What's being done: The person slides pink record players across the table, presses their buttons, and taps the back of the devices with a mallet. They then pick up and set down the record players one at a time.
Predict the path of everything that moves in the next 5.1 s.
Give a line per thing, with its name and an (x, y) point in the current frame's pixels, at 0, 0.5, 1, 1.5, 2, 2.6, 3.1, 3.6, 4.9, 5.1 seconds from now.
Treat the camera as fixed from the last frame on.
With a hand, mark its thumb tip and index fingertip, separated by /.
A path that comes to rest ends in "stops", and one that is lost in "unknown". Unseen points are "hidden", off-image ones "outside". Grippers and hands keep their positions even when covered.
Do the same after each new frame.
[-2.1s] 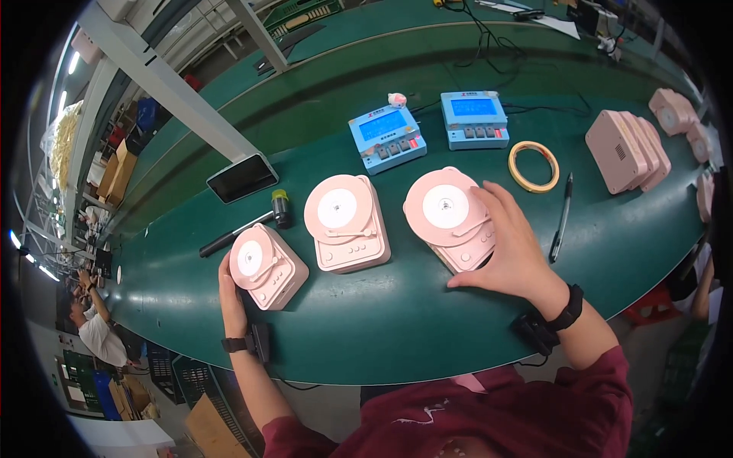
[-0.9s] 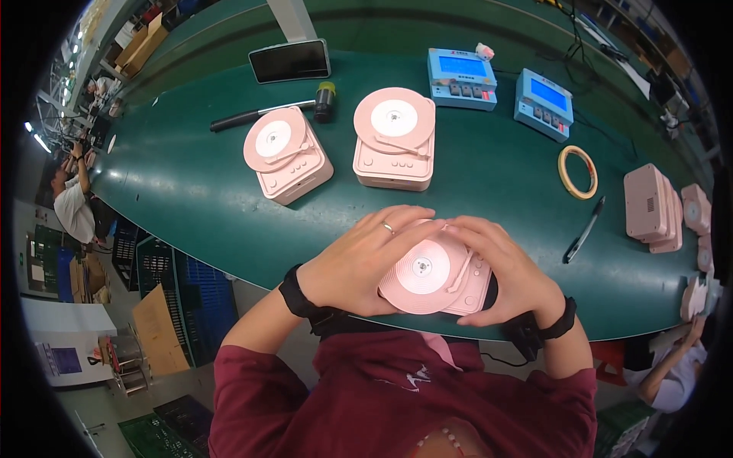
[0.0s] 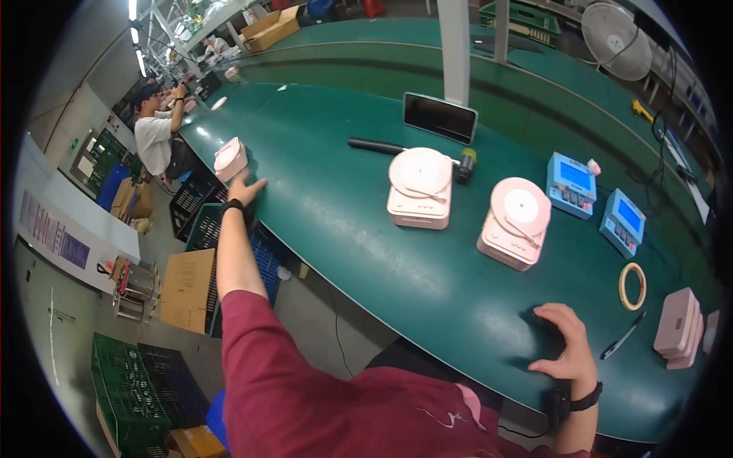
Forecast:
pink record player: (230, 159) (225, 152) (220, 156) (221, 150) (226, 152) (315, 188) (242, 96) (252, 69) hidden hidden
pink record player: (514, 222) (514, 222) (514, 222) (514, 222) (514, 222) (514, 222) (514, 222) (514, 222) (589, 293) (587, 293)
pink record player: (420, 188) (420, 188) (420, 188) (420, 188) (420, 188) (420, 188) (420, 188) (420, 188) (533, 249) (534, 249)
left hand: (256, 175)/(236, 159) (242, 204)/(228, 201) (232, 168)/(215, 157) (230, 168)/(221, 165) (237, 160)/(219, 157) (331, 266)/(341, 224) (289, 158)/(284, 136) (385, 204)/(391, 149) (523, 227)/(525, 180) (512, 215)/(518, 179)
right hand: (527, 374)/(542, 317) (536, 353)/(550, 322) (548, 339)/(567, 323) (548, 341)/(561, 320) (551, 341)/(563, 320) (552, 336)/(563, 319) (542, 344)/(561, 320) (560, 312)/(569, 302) (590, 330)/(615, 270) (586, 328)/(613, 272)

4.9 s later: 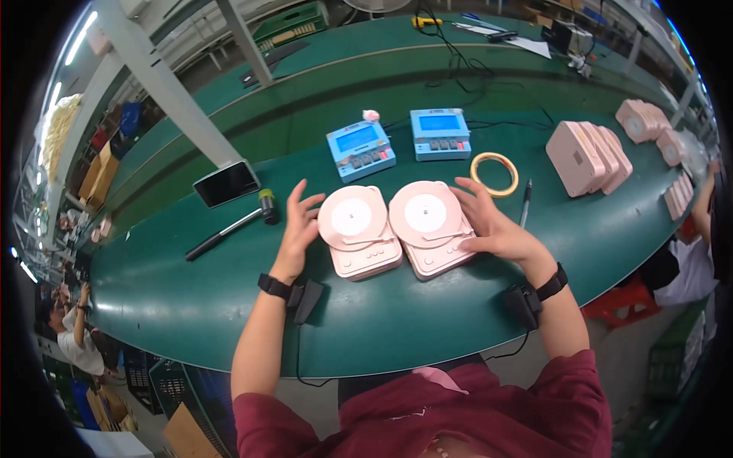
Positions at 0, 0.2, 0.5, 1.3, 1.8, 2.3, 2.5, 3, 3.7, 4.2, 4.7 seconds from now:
left hand: (325, 227)/(311, 182) (313, 223)/(305, 186) (318, 225)/(312, 189) (327, 224)/(320, 191) (332, 219)/(322, 191) (334, 221)/(326, 193) (331, 220)/(323, 193) (337, 224)/(329, 196) (335, 223)/(334, 199) (332, 222)/(333, 197) (340, 230)/(333, 196)
right hand: (464, 252)/(453, 180) (463, 252)/(454, 183) (462, 254)/(458, 187) (456, 253)/(461, 189) (457, 249)/(458, 192) (446, 283)/(447, 259) stops

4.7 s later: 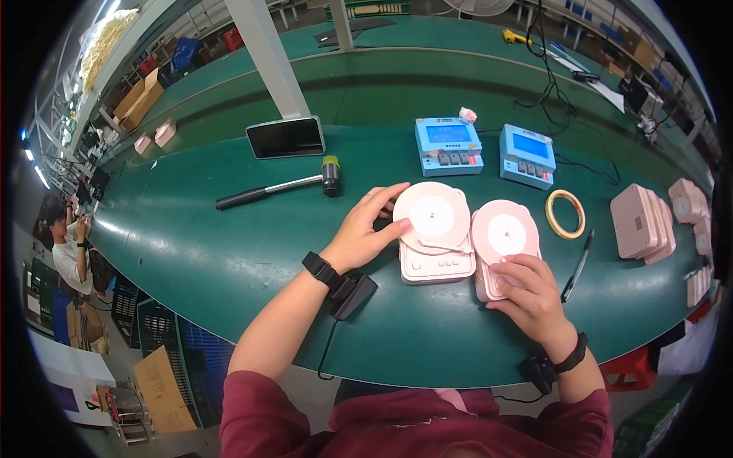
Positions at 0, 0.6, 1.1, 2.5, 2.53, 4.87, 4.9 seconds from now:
left hand: (408, 226)/(408, 187) (405, 216)/(408, 186) (435, 257)/(398, 185) (455, 262)/(430, 193) (456, 262)/(430, 194) (457, 279)/(436, 203) (456, 279)/(433, 204)

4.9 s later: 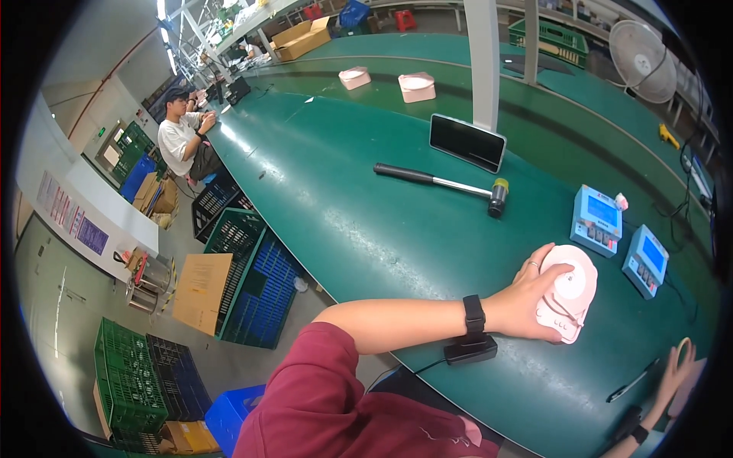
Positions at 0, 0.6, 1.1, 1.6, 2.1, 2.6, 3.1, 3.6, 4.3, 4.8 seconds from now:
pink record player: (565, 293) (563, 293) (562, 293) (565, 289) (562, 294) (560, 296) (561, 303) (552, 325) (547, 320) (554, 321)
pink record player: (417, 87) (417, 87) (417, 87) (417, 87) (417, 87) (417, 87) (417, 87) (417, 87) (483, 113) (398, 86)
right hand: (678, 352)/(687, 341) (662, 357)/(667, 345) (651, 363)/(658, 354) (649, 363)/(657, 349) (651, 364)/(661, 347) (658, 361)/(665, 345) (681, 268)/(686, 249) (558, 119)/(556, 103) (553, 136)/(560, 112) (602, 139)/(586, 92)

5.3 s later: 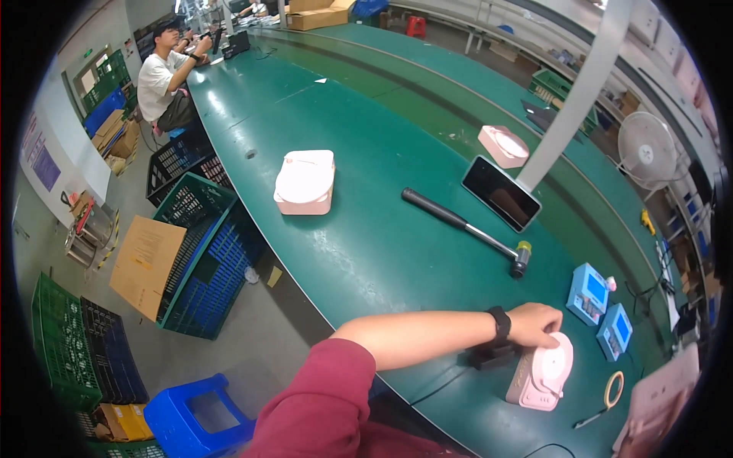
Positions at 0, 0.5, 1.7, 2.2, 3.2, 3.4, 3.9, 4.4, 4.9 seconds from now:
pink record player: (305, 182) (305, 182) (305, 182) (305, 182) (305, 182) (305, 182) (305, 182) (314, 187) (461, 355)
pink record player: (542, 371) (490, 353) (401, 283) (410, 283) (244, 158) (246, 160) (237, 114) (241, 75) (241, 75)
pink record player: (641, 342) hidden (556, 396) (555, 396) (544, 395) (543, 393) (547, 394) (547, 394) (581, 409)
left hand: (554, 347)/(549, 335) (477, 342)/(458, 335) (425, 345)/(381, 257) (428, 347)/(392, 258) (259, 172)/(212, 151) (260, 172)/(220, 151) (263, 145)/(259, 133) (326, 203)/(326, 154) (429, 387)/(483, 315)

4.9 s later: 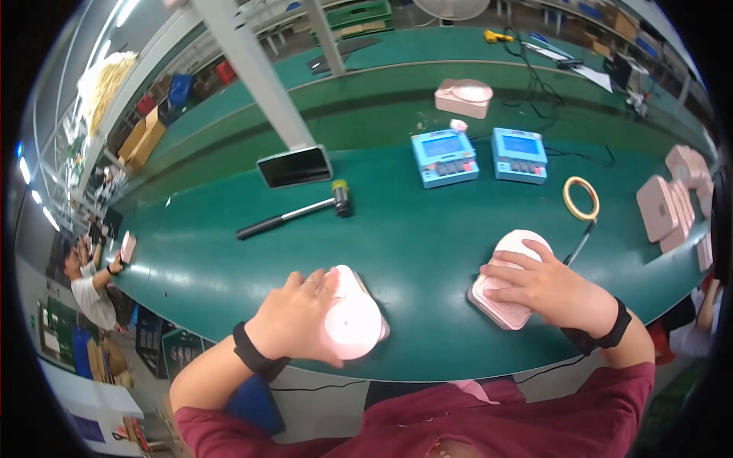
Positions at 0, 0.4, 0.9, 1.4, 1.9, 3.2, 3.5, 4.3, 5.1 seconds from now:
pink record player: (350, 314) (396, 270) (396, 270) (396, 270) (396, 270) (396, 270) (455, 285) (461, 259) (458, 260)
pink record player: (511, 279) (537, 263) (527, 265) (529, 260) (521, 272) (515, 234) stops
pink record player: (464, 97) (464, 97) (466, 103) (462, 64) (311, 189) (386, 254) (394, 257) (420, 248) hidden
left hand: (342, 357)/(335, 273) (422, 198)/(391, 136) (476, 102)/(494, 72) (464, 90)/(455, 40) (314, 227)/(280, 167) (362, 279)/(359, 215) (376, 290)/(381, 214) (380, 289)/(369, 204) unknown
right hand: (526, 302)/(497, 294) (519, 322)/(497, 297) (506, 342)/(492, 323) (515, 330)/(504, 312) (517, 303)/(518, 258) (482, 339)/(477, 278) (466, 334)/(465, 276) (501, 299)/(491, 260) (497, 302)/(495, 270)

